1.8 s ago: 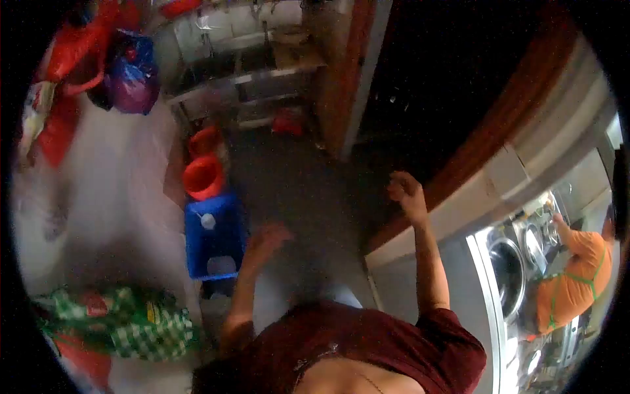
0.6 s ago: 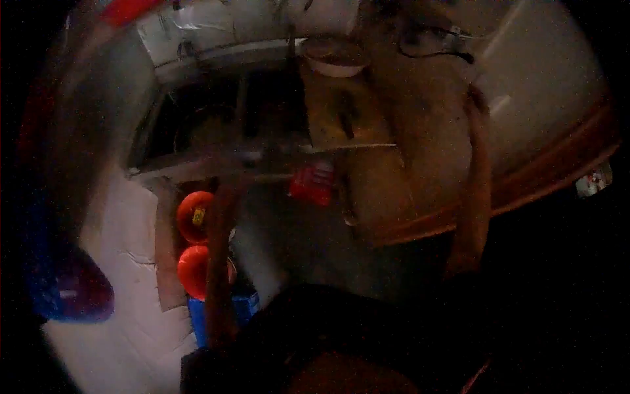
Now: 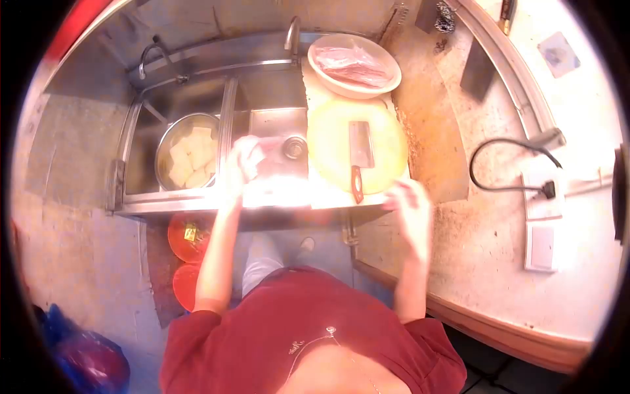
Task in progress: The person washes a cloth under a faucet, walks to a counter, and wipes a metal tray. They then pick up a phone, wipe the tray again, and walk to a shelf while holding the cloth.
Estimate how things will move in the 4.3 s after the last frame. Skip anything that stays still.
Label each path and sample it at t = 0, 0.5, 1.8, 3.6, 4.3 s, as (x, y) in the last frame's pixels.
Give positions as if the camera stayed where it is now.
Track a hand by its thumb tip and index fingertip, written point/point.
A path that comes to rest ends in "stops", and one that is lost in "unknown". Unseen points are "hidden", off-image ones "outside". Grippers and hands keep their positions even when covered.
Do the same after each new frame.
pink cloth: (252, 158) (280, 122) (274, 93) (294, 90) (276, 89)
left hand: (238, 145)/(255, 142) (280, 110)/(276, 119) (276, 86)/(282, 88) (294, 82)/(290, 84) (278, 89)/(285, 87)
right hand: (394, 192)/(394, 182) (274, 123)/(279, 116) (268, 90)/(269, 87) (298, 89)/(289, 92) (258, 91)/(264, 95)

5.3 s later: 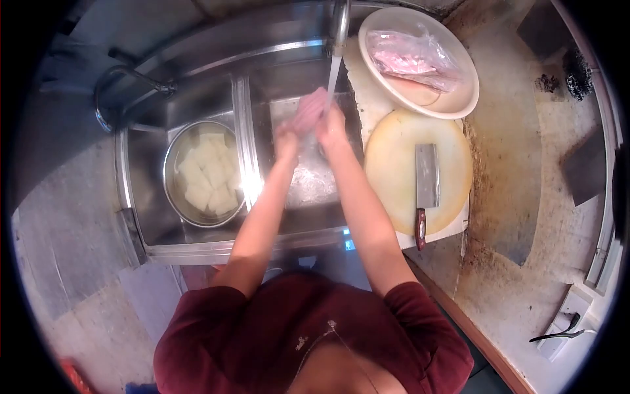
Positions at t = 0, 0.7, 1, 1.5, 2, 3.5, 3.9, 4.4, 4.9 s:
pink cloth: (308, 111) (331, 114) (329, 103) (329, 120) (336, 128) (311, 186) (307, 161) (322, 184) (352, 361)
left hand: (289, 116)/(294, 114) (340, 87)/(340, 89) (327, 54)/(328, 65) (337, 49)/(331, 54) (343, 131)/(357, 116) (338, 149)/(313, 180) (308, 142)/(308, 160) (309, 131)/(314, 135) (530, 354)/(548, 350)
right hand: (327, 97)/(320, 92) (350, 94)/(326, 91) (323, 99)/(318, 99) (324, 118)/(324, 114) (322, 134)/(312, 128) (288, 194)/(300, 200) (293, 170)/(304, 153) (323, 200)/(333, 182) (353, 358)/(354, 357)

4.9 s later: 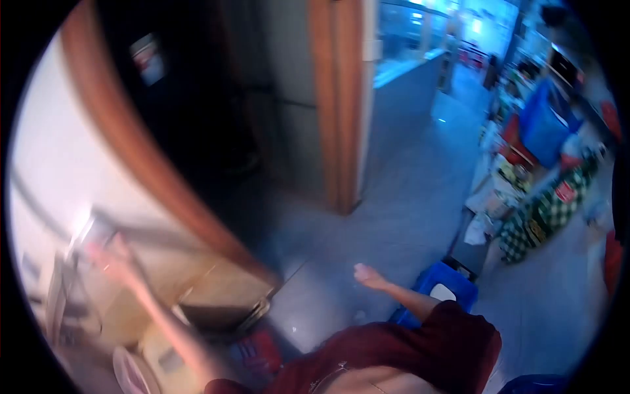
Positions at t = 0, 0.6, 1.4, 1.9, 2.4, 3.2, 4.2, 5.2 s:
pink cloth: (362, 271) (396, 197) (464, 107) (466, 82) (474, 75) (476, 67) (478, 51) (476, 48)
left hand: (115, 241)/(93, 247) (329, 170)/(324, 170) (460, 107)/(458, 106) (465, 81)/(465, 84) (473, 74)/(473, 76) (476, 65)/(476, 66) (476, 50)/(476, 49) (475, 42)/(476, 43)
right hand: (356, 278)/(357, 273) (396, 203)/(392, 195) (466, 105)/(464, 106) (469, 80)/(468, 81) (474, 72)/(474, 73) (478, 66)/(477, 67) (479, 49)/(478, 49) (478, 49)/(476, 49)

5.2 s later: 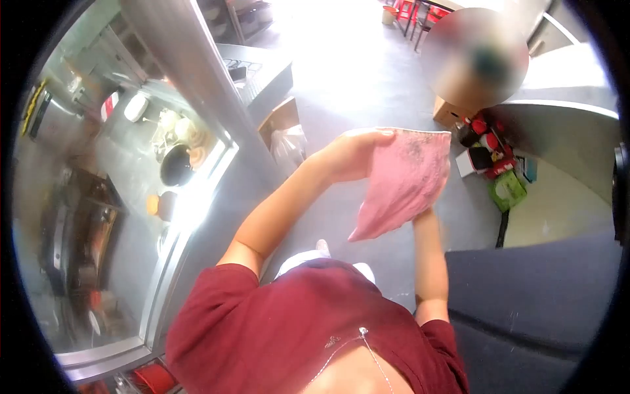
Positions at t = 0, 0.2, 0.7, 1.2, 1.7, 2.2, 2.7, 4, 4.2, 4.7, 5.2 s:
pink cloth: (404, 179) (380, 126) (361, 61) (309, 32) (298, 23) outside outside (259, 10) (229, 32) (226, 49) (181, 51)
black smartphone: (237, 74) (237, 74) (237, 74) (237, 74) (237, 74) (237, 74) (237, 74) (237, 74) (237, 74) (215, 77) (223, 84)
left hand: (390, 134)/(409, 139) (370, 78)/(383, 84) (340, 52)/(334, 55) (287, 27)/(289, 31) outside outside outside outside (226, 58)/(214, 66) (226, 73)/(214, 82) (231, 76)/(229, 87)
right hand: (432, 157)/(412, 147) (411, 133)/(383, 129) (371, 46)/(352, 48) (319, 23)/(307, 31) (297, 12)/(291, 22) outside outside (258, 7)/(255, 11) (232, 34)/(230, 36) (222, 53)/(218, 55) (179, 54)/(171, 58)

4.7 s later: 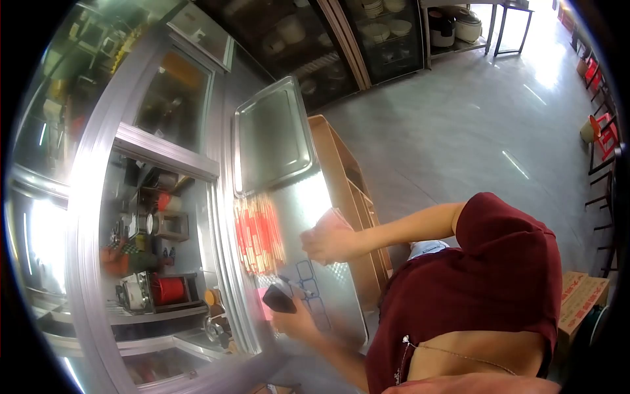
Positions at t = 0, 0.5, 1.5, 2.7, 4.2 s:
pink cloth: (331, 227) (276, 150) (254, 122) (263, 133) (263, 153)
black smartphone: (279, 299) (282, 316) (281, 317) (289, 316) (295, 317)
left hand: (296, 299)/(271, 312) (295, 312)/(283, 328) (292, 312)/(274, 326) (312, 316)/(282, 328) (286, 321)/(276, 329)
right hand: (314, 247)/(310, 242) (268, 162)/(256, 161) (257, 123)/(256, 123) (269, 128)/(260, 131) (270, 146)/(259, 150)

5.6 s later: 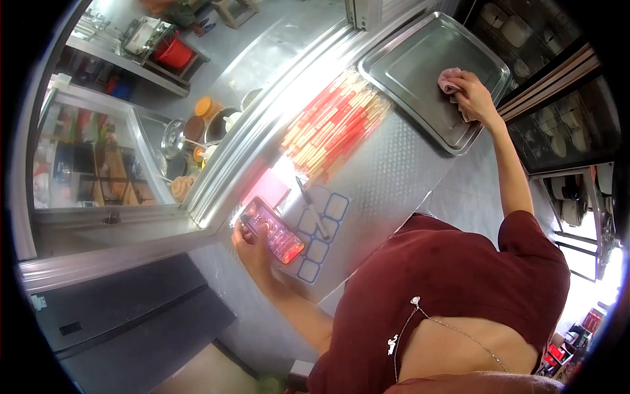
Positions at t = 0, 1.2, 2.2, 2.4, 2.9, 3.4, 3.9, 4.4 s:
pink cloth: (452, 85) (397, 55) (464, 80) (439, 98) (453, 78) (459, 71) (452, 72) (453, 74)
left hand: (262, 226)/(243, 221) (257, 221)/(242, 220) (238, 222)/(242, 220) (240, 222)/(244, 220) (238, 222)/(245, 220) (237, 225)/(241, 219) (250, 234)/(245, 228) (283, 262)/(267, 254)
right hand: (461, 92)/(451, 79) (403, 59)/(391, 53) (459, 76)/(456, 70) (448, 93)/(438, 86) (453, 73)/(444, 63) (458, 62)/(449, 51) (450, 65)/(442, 55) (451, 64)/(441, 53)

